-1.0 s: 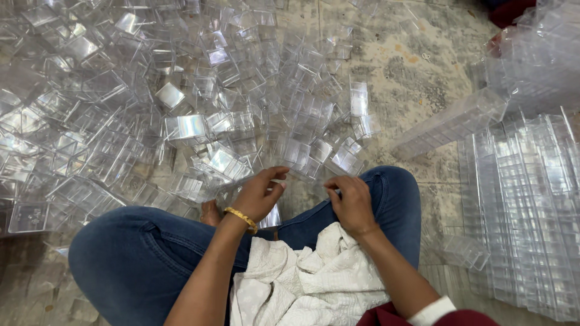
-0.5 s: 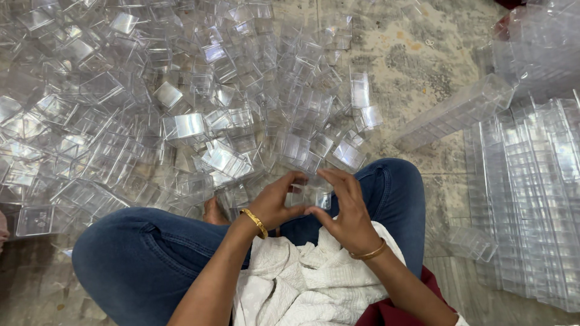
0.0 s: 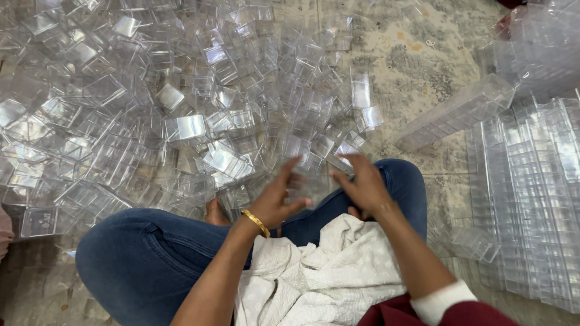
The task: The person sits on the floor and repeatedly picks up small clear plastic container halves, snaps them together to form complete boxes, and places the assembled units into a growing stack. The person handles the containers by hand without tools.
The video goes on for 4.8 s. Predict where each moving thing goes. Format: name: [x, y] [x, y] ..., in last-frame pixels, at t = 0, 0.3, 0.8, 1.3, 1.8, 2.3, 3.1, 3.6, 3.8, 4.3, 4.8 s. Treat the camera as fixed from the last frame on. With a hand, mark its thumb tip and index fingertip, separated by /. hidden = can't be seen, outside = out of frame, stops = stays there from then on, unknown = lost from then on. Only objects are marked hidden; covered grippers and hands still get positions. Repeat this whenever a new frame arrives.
clear plastic container half: [299, 184] [285, 168] [288, 161] [282, 160] [292, 162] [297, 170] [267, 165] [242, 159] [249, 163] [246, 169] [234, 165]
small clear plastic box: [344, 152] [346, 148] [346, 155] [358, 148] [309, 189] [309, 194] [336, 217] [505, 228] [518, 257] [510, 263] [477, 240]
left hand: [310, 205]/[302, 163] [284, 166]/[275, 140] [282, 162]/[269, 138] [275, 160]/[265, 136] [286, 164]/[280, 144] [299, 173]/[287, 153] [272, 159]/[242, 134] [255, 169]/[229, 136] [249, 167]/[228, 138] [247, 168]/[231, 145] [241, 165]/[228, 140]
right hand: [333, 176]/[340, 155] [338, 169]/[349, 146] [337, 180]/[342, 149] [356, 170]/[352, 136] [316, 200]/[320, 164] [317, 195]/[315, 174] [336, 204]/[336, 213] [477, 238]/[503, 208] [500, 266]/[528, 239] [495, 281]/[516, 249] [473, 260]/[478, 227]

